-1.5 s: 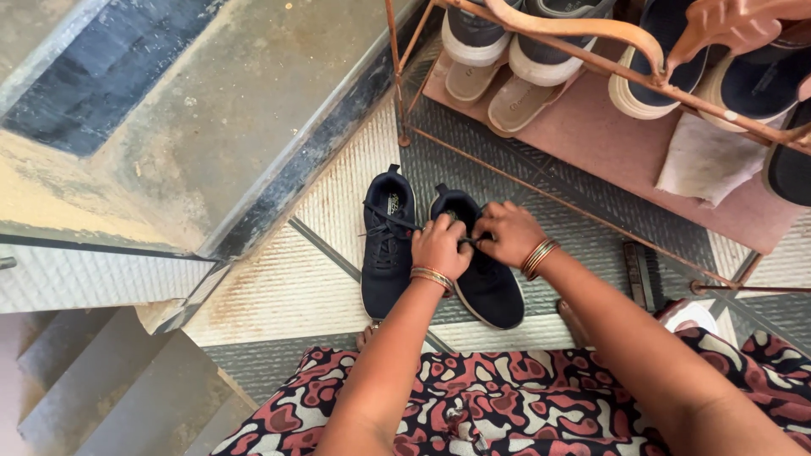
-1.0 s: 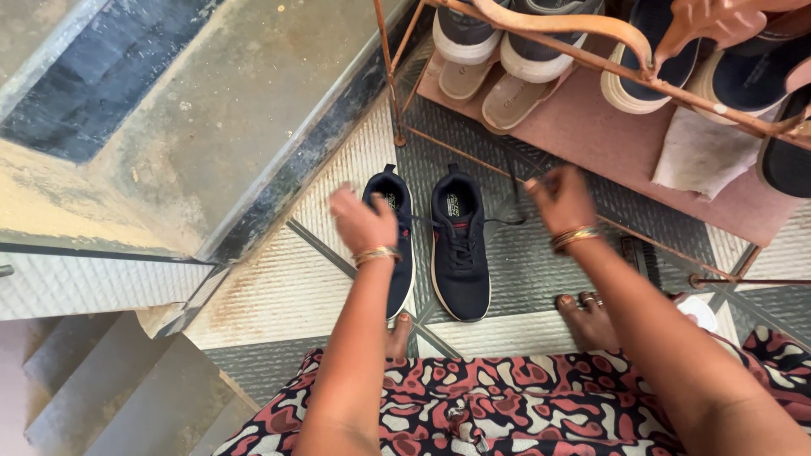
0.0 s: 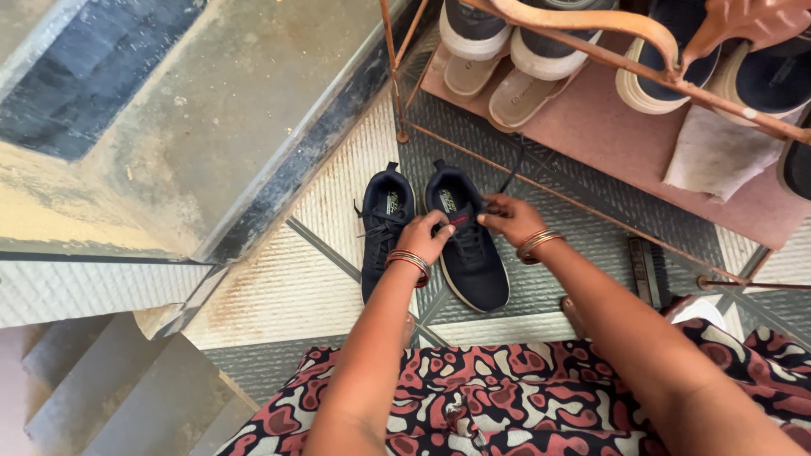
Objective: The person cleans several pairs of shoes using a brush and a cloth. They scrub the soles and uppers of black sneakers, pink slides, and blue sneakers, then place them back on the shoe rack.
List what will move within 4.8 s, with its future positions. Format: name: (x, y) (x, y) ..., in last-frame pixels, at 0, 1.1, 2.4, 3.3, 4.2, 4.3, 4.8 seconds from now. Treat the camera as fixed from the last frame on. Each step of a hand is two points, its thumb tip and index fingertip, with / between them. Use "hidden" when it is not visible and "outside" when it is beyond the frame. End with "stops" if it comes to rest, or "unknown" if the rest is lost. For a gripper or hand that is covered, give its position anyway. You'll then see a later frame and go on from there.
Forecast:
navy sneaker with white sole: (466, 239) (463, 238) (463, 236) (476, 203) stops
navy sneaker with white sole: (385, 236) (385, 236) (385, 236) (427, 255) (429, 254) (428, 253) (421, 252)
left hand: (450, 231)/(445, 223) (460, 251)/(437, 215) (457, 244)/(435, 207) (419, 258)/(404, 220) (411, 252)/(409, 253) (409, 252)/(409, 253) (336, 286)/(340, 289)
right hand: (486, 217)/(484, 198) (475, 237)/(480, 226) (472, 272)/(490, 228) (444, 259)/(436, 215) (432, 222)/(421, 213) (431, 225)/(422, 218) (466, 194)/(468, 195)

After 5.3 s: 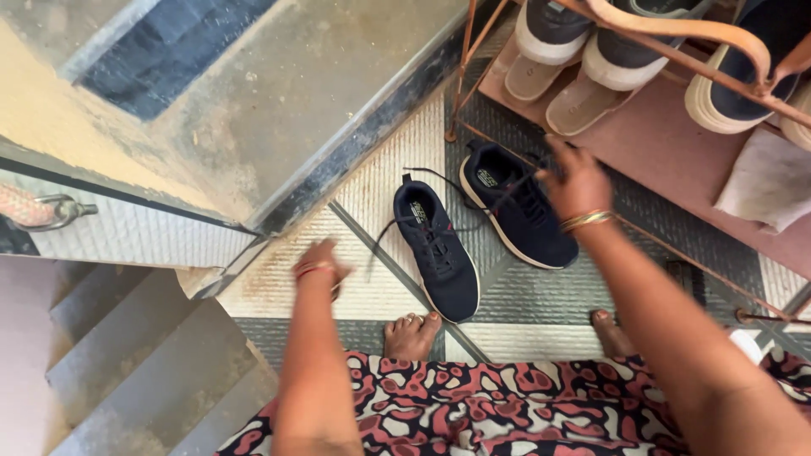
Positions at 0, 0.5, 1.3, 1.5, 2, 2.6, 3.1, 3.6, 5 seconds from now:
navy sneaker with white sole: (437, 251) (438, 254) (447, 260) (444, 258) (452, 259) (450, 257) (450, 256) (453, 258) (453, 250)
left hand: (348, 273)/(337, 252) (425, 237)/(426, 233) (431, 239)/(434, 232) (431, 238)/(430, 236) (440, 239)/(440, 235) (376, 189)/(375, 195) (436, 226)/(394, 213) (433, 242)/(427, 223) (438, 262)/(417, 232)
right hand: (540, 177)/(546, 151) (438, 239)/(438, 235) (447, 234)/(453, 233) (466, 208)/(468, 204) (460, 205)/(465, 222) (465, 250)/(465, 239) (452, 237)/(474, 216) (465, 238)/(471, 219) (476, 245)/(480, 232)

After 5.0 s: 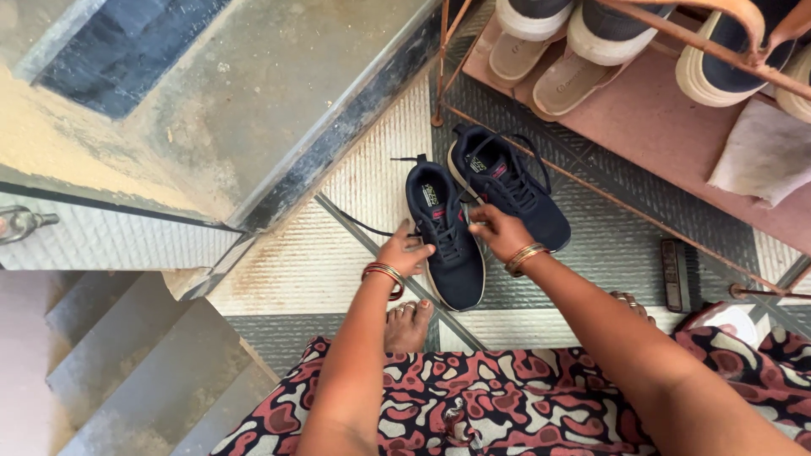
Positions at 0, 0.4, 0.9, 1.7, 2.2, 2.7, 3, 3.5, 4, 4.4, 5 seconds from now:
left hand: (429, 249)/(407, 220) (436, 249)/(422, 252) (436, 237)/(428, 236) (436, 238)/(434, 240) (430, 237)/(433, 238) (431, 232)/(431, 227) (431, 233)/(419, 225) stops
right hand: (468, 230)/(471, 217) (456, 234)/(462, 238) (458, 238)/(463, 228) (462, 243)/(460, 231) (451, 249)/(453, 229) (457, 240)/(453, 234) (452, 235)/(458, 238) (457, 235)/(444, 227) (444, 241)/(456, 242) (458, 244)/(459, 248) (459, 244)/(461, 248)

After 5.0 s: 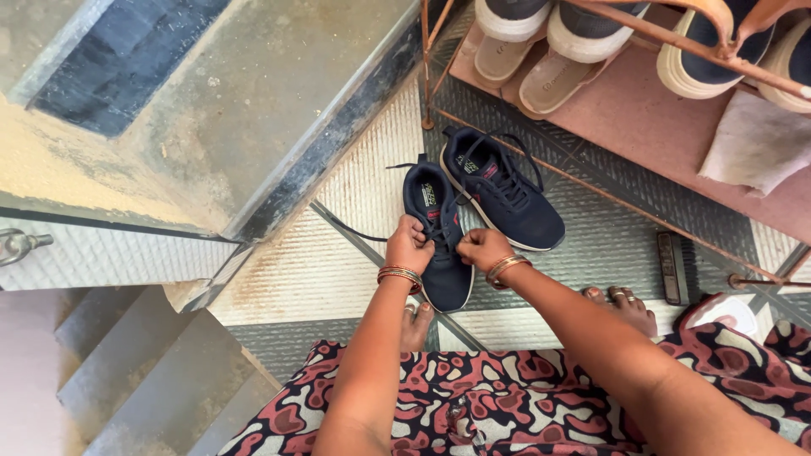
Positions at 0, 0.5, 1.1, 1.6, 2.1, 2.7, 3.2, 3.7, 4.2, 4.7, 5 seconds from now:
left hand: (433, 242)/(419, 229) (424, 238)/(419, 228) (420, 245)/(417, 230) (423, 243)/(421, 239) (425, 247)/(420, 231) (434, 244)/(424, 229) (426, 239)/(420, 235) (426, 239)/(422, 236) (421, 243)/(419, 245) (430, 249)/(431, 245) (430, 249)/(429, 250)

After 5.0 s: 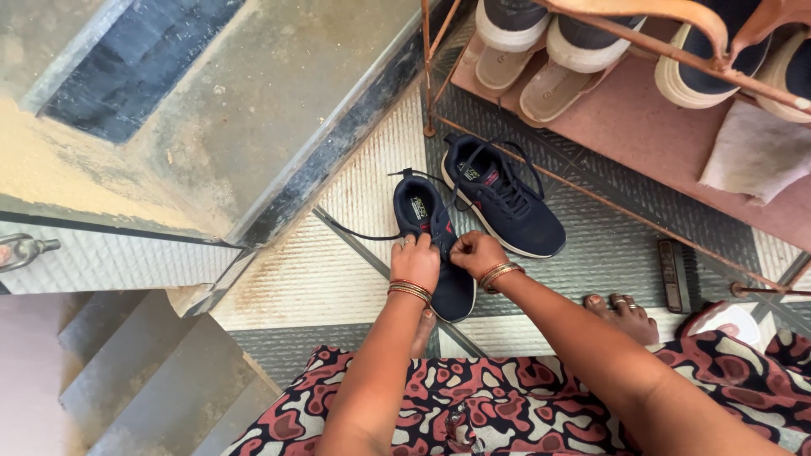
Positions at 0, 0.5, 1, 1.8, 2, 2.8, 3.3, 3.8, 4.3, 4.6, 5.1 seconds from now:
left hand: (431, 253)/(429, 253) (432, 253)/(431, 251) (434, 252)/(433, 246) (434, 264)/(434, 256) (439, 270)/(436, 259) (433, 252)/(432, 248) (433, 256)/(429, 247) stops

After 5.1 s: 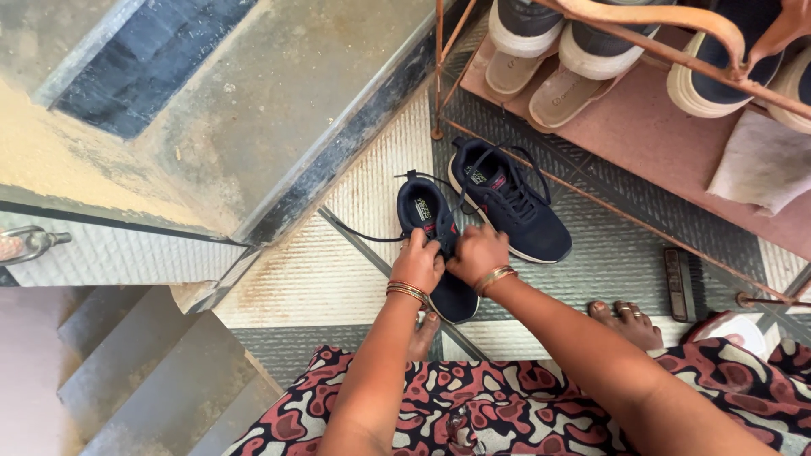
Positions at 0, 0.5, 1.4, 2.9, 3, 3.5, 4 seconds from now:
left hand: (438, 259)/(437, 247) (433, 248)/(398, 226) (419, 241)/(414, 221) (415, 240)/(411, 236) (414, 242)/(415, 239) (415, 246)/(431, 233) (419, 251)/(428, 236)
right hand: (452, 261)/(461, 256) (438, 247)/(454, 220) (447, 229)/(429, 214) (455, 257)/(469, 234) (444, 270)/(463, 235) (464, 307)/(480, 240) (502, 293)/(502, 245)

